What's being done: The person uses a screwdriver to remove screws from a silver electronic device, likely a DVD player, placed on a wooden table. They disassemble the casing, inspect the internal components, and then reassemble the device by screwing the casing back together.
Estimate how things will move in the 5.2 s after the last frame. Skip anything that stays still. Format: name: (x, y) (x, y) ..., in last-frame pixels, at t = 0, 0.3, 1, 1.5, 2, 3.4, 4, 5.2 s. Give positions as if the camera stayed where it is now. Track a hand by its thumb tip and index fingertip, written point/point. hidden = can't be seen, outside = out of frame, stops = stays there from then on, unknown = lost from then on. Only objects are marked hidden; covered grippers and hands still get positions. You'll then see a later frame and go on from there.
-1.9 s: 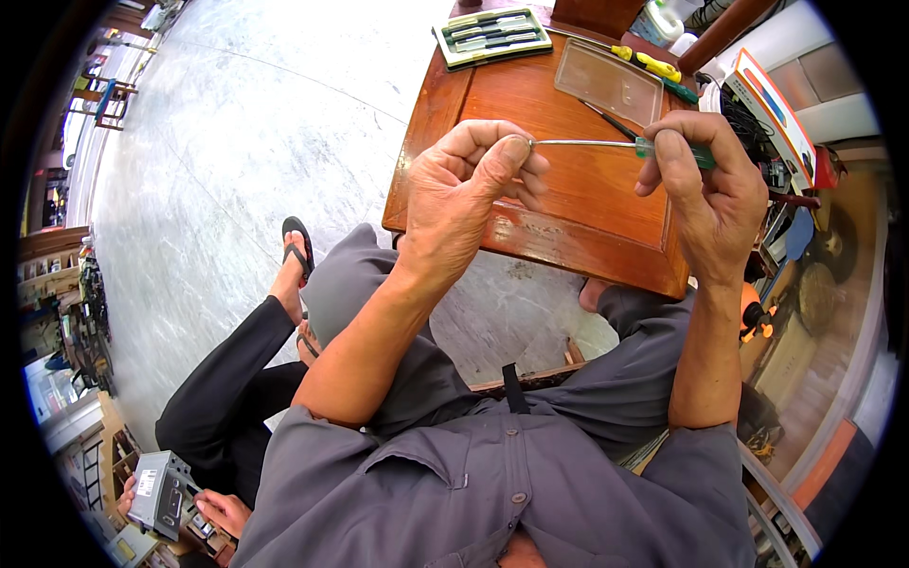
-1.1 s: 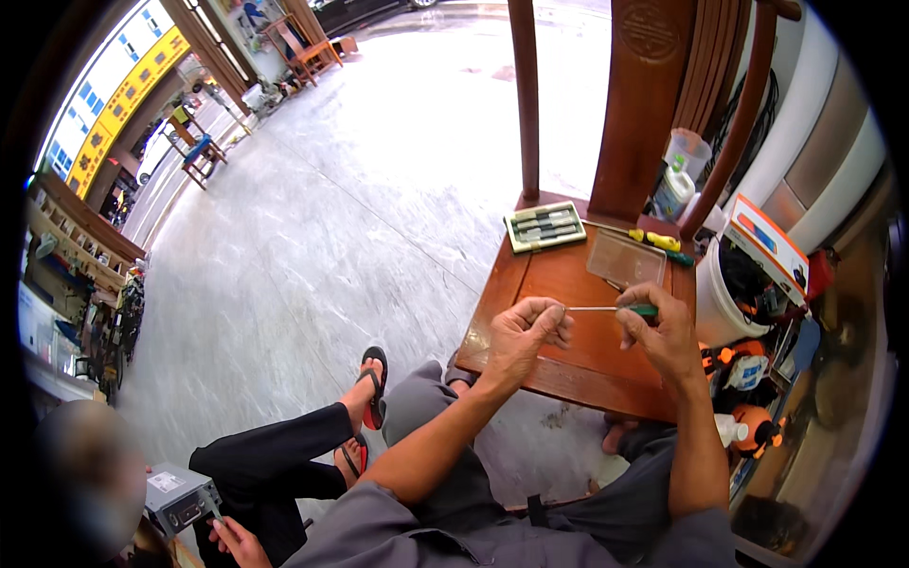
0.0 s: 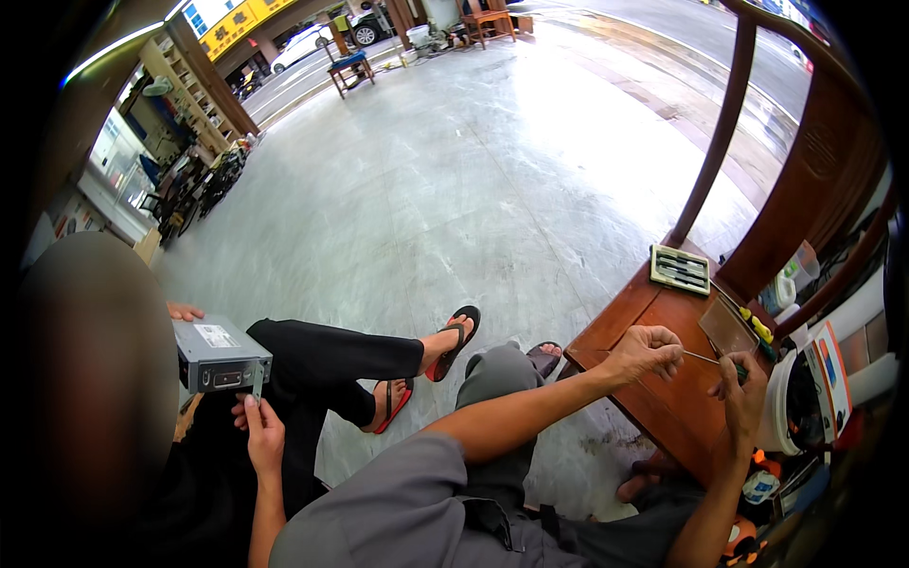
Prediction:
left hand: (678, 346)/(679, 350) (682, 344)/(682, 351) (679, 338)/(679, 346) (675, 344)/(676, 347) (674, 354)/(675, 359) (681, 364)/(680, 369) (678, 365)/(678, 369) (676, 358)/(675, 367)

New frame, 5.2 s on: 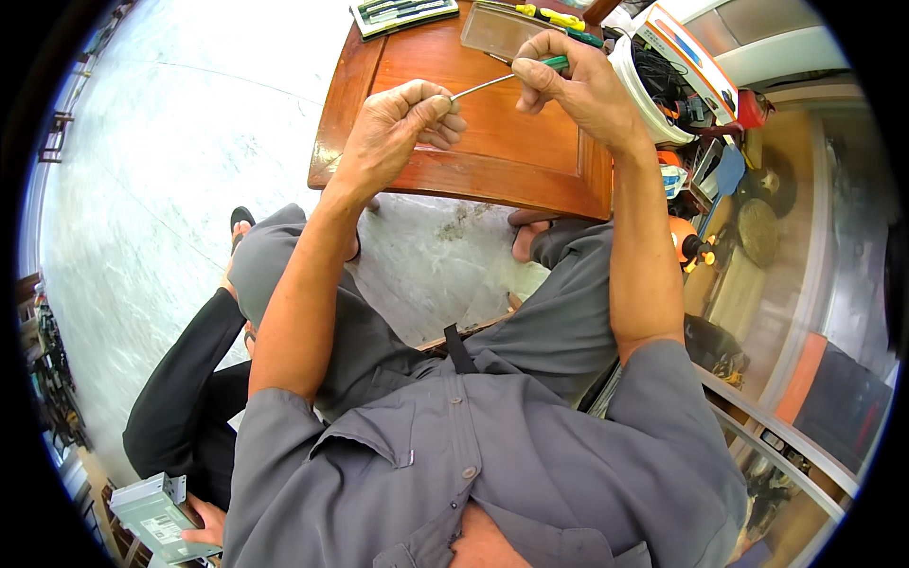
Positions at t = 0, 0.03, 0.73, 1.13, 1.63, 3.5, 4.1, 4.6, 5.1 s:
small green-handled screwdriver: (514, 75) (514, 77) (523, 76) (520, 82) (518, 83) (521, 76) (543, 73) (554, 92) (556, 88)
right hand: (518, 63)/(519, 70) (518, 64)/(520, 70) (527, 65)/(528, 67) (524, 79)/(521, 74) (522, 80)/(521, 75) (513, 55)/(516, 50) (541, 67)/(545, 65) (544, 88)/(550, 80) (546, 88)/(558, 85)

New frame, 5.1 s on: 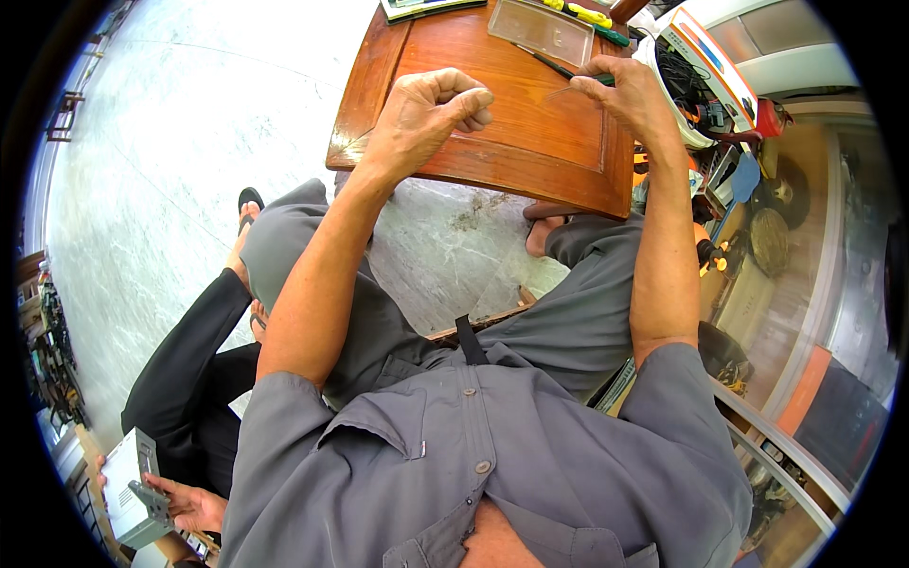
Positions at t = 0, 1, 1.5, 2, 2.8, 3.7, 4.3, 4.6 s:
right hand: (573, 81)/(584, 79) (574, 82)/(580, 77) (578, 100)/(585, 97) (570, 83)/(578, 78) (573, 82)/(573, 73) (578, 99)/(578, 89) (576, 87)/(580, 80) (578, 90)/(584, 85)

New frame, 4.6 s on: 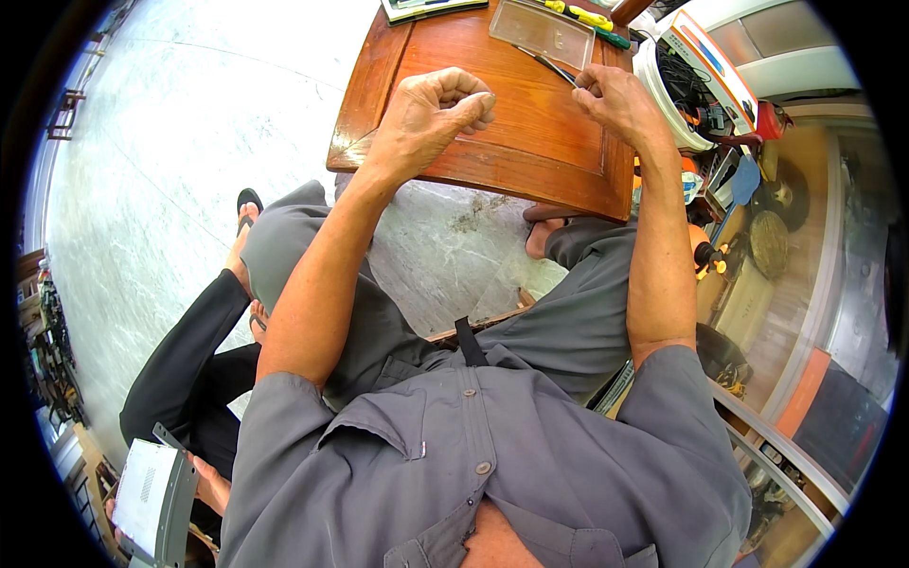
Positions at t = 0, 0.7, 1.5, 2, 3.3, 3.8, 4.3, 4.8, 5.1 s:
small green-handled screwdriver: (578, 87) (593, 89) (605, 118) hidden hidden hidden (604, 87) stops
right hand: (578, 92)/(585, 87) (579, 85)/(594, 80) (600, 88)/(608, 59) (602, 83)/(608, 57) (606, 62)/(607, 55) (530, 134)/(526, 112) (286, 395)/(215, 355) (246, 477)/(157, 465) (243, 500)/(159, 492)

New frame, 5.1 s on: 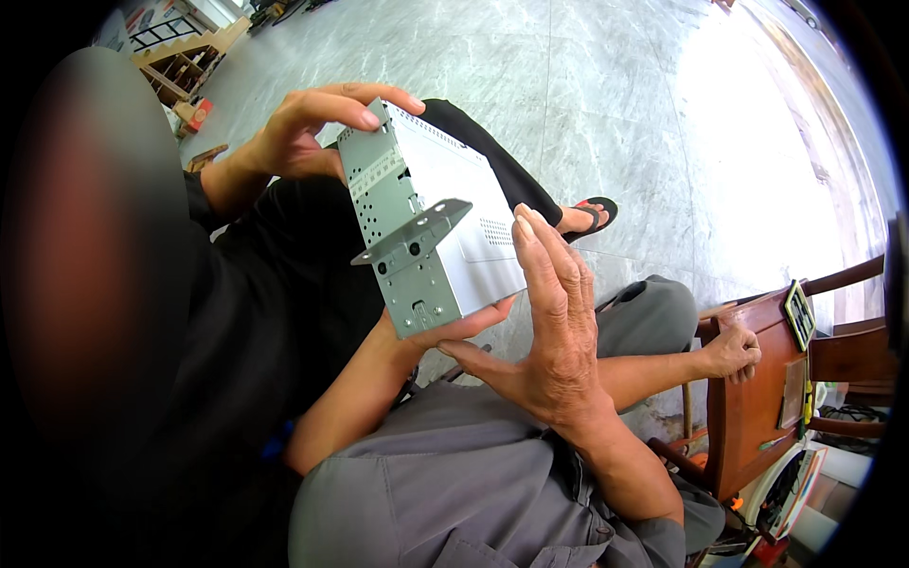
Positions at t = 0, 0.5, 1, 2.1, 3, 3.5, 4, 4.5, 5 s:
silver metal DVD player unit: (429, 220) (453, 218) (491, 231) (759, 336) (797, 395) stops
left hand: (368, 176)/(403, 135) (381, 184)/(426, 135) (405, 198)/(467, 148) (662, 309)/(662, 315) (806, 325)/(801, 331) (805, 332)/(801, 339) (804, 340)/(801, 344) (804, 340)/(803, 345) (807, 344)/(807, 348)
right hand: (464, 335)/(518, 224) (459, 293)/(513, 216) (488, 304)/(541, 232) (726, 423)/(781, 372) (759, 439)/(800, 412) (766, 437)/(790, 413) (770, 439)/(790, 418) (767, 438)/(792, 416) (762, 438)/(797, 414)

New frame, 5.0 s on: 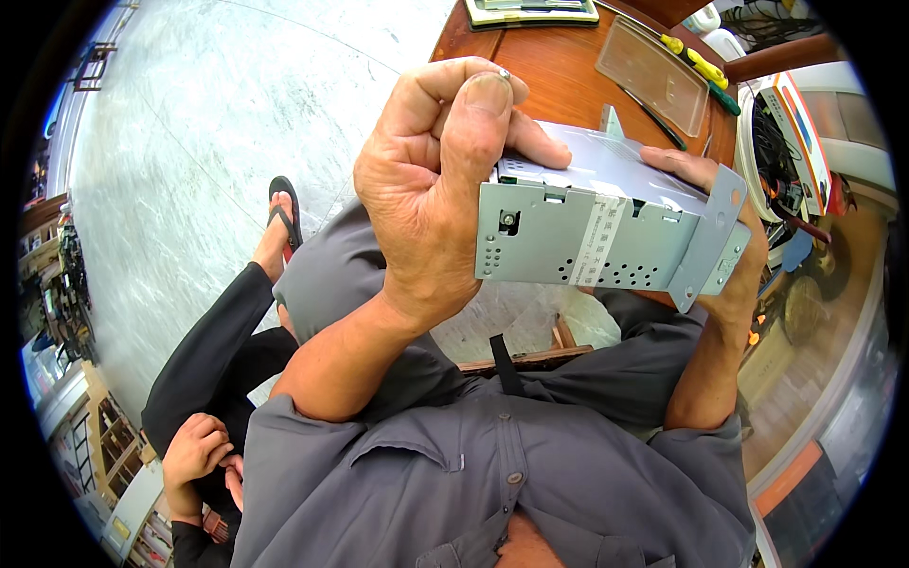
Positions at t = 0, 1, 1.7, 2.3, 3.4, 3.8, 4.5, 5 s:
silver metal DVD player unit: (605, 216) (635, 208) (606, 219) (529, 229) (527, 228) (544, 193) (576, 171) (580, 168)
tiny silver screw: (504, 74) (548, 54) (527, 65) (449, 154) (450, 163) (480, 154) hidden hidden
left hand: (483, 94)/(511, 83) (531, 64)/(558, 67) (504, 73)/(536, 78) (431, 163)/(453, 150) (430, 174)/(450, 151) (472, 166)/(484, 152) (527, 185)/(528, 171) (535, 190)/(538, 177)
right hand: (634, 254)/(671, 155) (644, 233)/(684, 133) (628, 262)/(669, 169) (579, 288)/(585, 265) (580, 282)/(586, 254) (605, 247)/(618, 194) (632, 201)/(641, 140) (648, 168)/(654, 118)

